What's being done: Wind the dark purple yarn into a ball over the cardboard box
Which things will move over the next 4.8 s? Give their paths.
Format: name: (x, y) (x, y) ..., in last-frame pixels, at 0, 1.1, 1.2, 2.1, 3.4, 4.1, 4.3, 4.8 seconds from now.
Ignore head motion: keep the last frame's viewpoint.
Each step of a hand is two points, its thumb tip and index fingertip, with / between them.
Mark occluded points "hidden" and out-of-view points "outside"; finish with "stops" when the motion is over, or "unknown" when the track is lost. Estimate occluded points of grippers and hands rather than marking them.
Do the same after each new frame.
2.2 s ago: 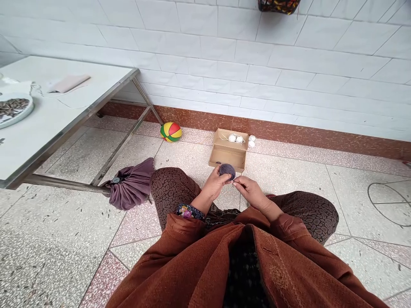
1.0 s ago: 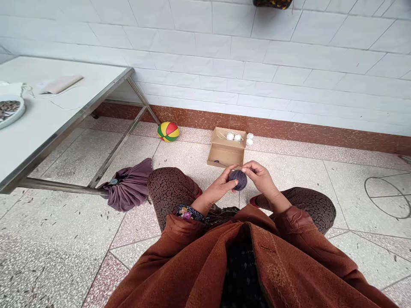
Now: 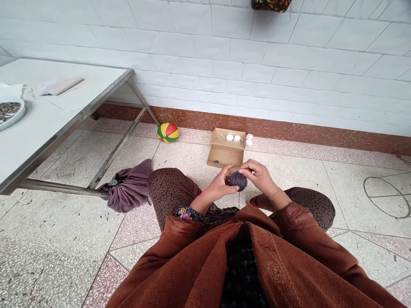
large dark purple yarn ball: (238, 181) (225, 170) (224, 171) (226, 172) (225, 170) (230, 168) stops
left hand: (240, 188)/(238, 166) (230, 177)/(224, 160) (229, 176)/(222, 161) (231, 180)/(224, 161) (227, 174)/(224, 158) (229, 172)/(230, 158) stops
right hand: (239, 170)/(240, 173) (231, 182)/(232, 187) (228, 190)/(229, 194) (230, 180)/(229, 182) (231, 183)/(230, 187) (234, 171)/(234, 176) (229, 182)/(228, 186) (237, 170)/(237, 175)

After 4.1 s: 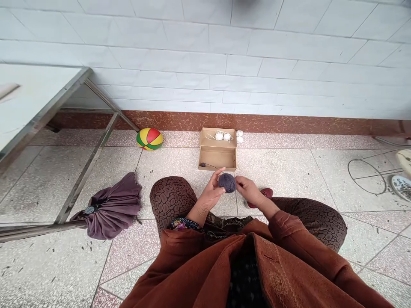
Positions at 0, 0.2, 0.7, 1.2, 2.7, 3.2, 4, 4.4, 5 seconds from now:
large dark purple yarn ball: (227, 182) (222, 180) (225, 183) (233, 194) (234, 195) (223, 187) (240, 195) (247, 203) (235, 194)
left hand: (227, 189)/(225, 169) (226, 184)/(219, 168) (227, 189)/(222, 168) (237, 204)/(232, 175) (237, 207)/(230, 176) (231, 192)/(221, 181) (237, 199)/(242, 180) (245, 203)/(249, 182) (242, 200)/(236, 184)
right hand: (231, 183)/(232, 187) (227, 199)/(227, 201) (234, 182)/(234, 186) (234, 181)/(233, 183) (234, 183)/(234, 184) (233, 201)/(232, 202) (245, 195)/(244, 196) unknown

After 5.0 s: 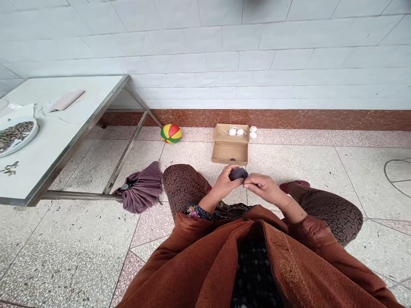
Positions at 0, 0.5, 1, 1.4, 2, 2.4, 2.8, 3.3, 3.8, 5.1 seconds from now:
large dark purple yarn ball: (238, 175) (234, 171) (238, 173) (242, 181) (237, 176) (236, 173) (240, 177) (238, 172) (245, 181) (243, 182)
left hand: (244, 180)/(241, 167) (238, 176)/(232, 161) (241, 181)/(236, 162) (244, 188)/(241, 165) (241, 180)/(239, 169) (237, 174)/(238, 165) (244, 181)/(242, 167) (241, 178)/(239, 166) (245, 185)/(244, 168) (246, 187)/(243, 169)
right hand: (244, 185)/(245, 188) (238, 189)/(239, 193) (241, 178)/(239, 182) (245, 171)/(244, 174) (245, 175)/(243, 178) (240, 182)/(240, 188) (244, 175)/(243, 178) (242, 183)/(241, 186) (246, 169)/(245, 172) (245, 171)/(245, 174)

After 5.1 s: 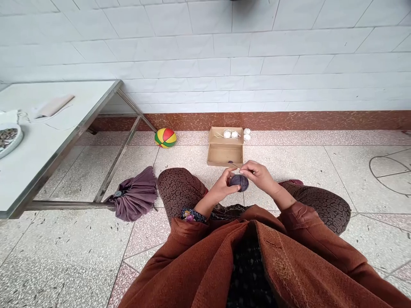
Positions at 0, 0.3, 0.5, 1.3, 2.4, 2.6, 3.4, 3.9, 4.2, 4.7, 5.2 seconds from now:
large dark purple yarn ball: (239, 182) (230, 172) (230, 175) (232, 164) (239, 178) (230, 170) (230, 173) (233, 180) (226, 171) (230, 178) (227, 172)
left hand: (241, 187)/(239, 169) (232, 176)/(230, 167) (233, 178)/(229, 168) (235, 168)/(230, 154) (234, 179)/(239, 166) (227, 171)/(232, 164) (228, 175)/(232, 167) (235, 182)/(235, 171) (222, 171)/(227, 165) (232, 182)/(233, 171) (223, 172)/(228, 165)
right hand: (240, 171)/(240, 174) (237, 182)/(236, 185) (234, 188)/(233, 190) (234, 175)/(233, 176) (239, 167)/(240, 170) (237, 176)/(235, 179) (236, 179)/(236, 183) (235, 175)/(234, 176) (234, 179)/(233, 183) (234, 181)/(232, 182) (232, 185)/(231, 187)

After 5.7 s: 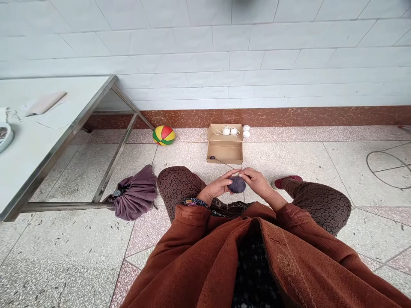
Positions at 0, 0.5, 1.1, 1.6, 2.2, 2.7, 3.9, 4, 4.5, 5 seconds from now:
large dark purple yarn ball: (236, 184) (228, 172) (232, 172) (234, 179) (231, 173) (235, 180) (227, 169) (227, 170) (239, 166) (238, 163)
left hand: (233, 181)/(240, 170) (229, 171)/(229, 167) (229, 174)/(233, 164) (235, 182)/(236, 167) (231, 176)/(232, 167) (232, 180)/(237, 167) (226, 170)/(226, 166) (228, 170)/(227, 166) (236, 169)/(241, 155) (240, 163)/(238, 155)
right hand: (239, 175)/(237, 177) (234, 185)/(232, 186) (237, 180)/(237, 185) (238, 175)/(237, 177) (236, 185)/(236, 187) (236, 169)/(237, 173) (234, 183)/(233, 186) (233, 185)/(232, 187) (240, 160)/(240, 165) (243, 173)/(242, 175)

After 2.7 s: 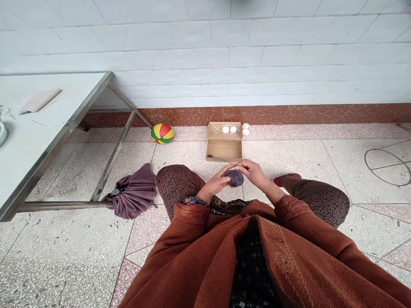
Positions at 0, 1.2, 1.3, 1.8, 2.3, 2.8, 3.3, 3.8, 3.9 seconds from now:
large dark purple yarn ball: (234, 178) (226, 167) (226, 168) (238, 165) (237, 161) (245, 161) (241, 166) (236, 161) (234, 161)
left hand: (232, 178)/(237, 166) (225, 168)/(225, 164) (227, 169)/(226, 164) (235, 167)/(240, 153) (240, 161)/(237, 153) (241, 163)/(245, 152) (244, 168)/(241, 157) (233, 163)/(237, 152) (232, 161)/(235, 152)
right hand: (236, 168)/(236, 171) (233, 182)/(232, 184) (233, 183)/(232, 185) (240, 158)/(240, 164) (243, 171)/(242, 173) (250, 163)/(248, 166) (247, 173)/(246, 175) (244, 174)/(243, 178) (243, 178)/(241, 181)

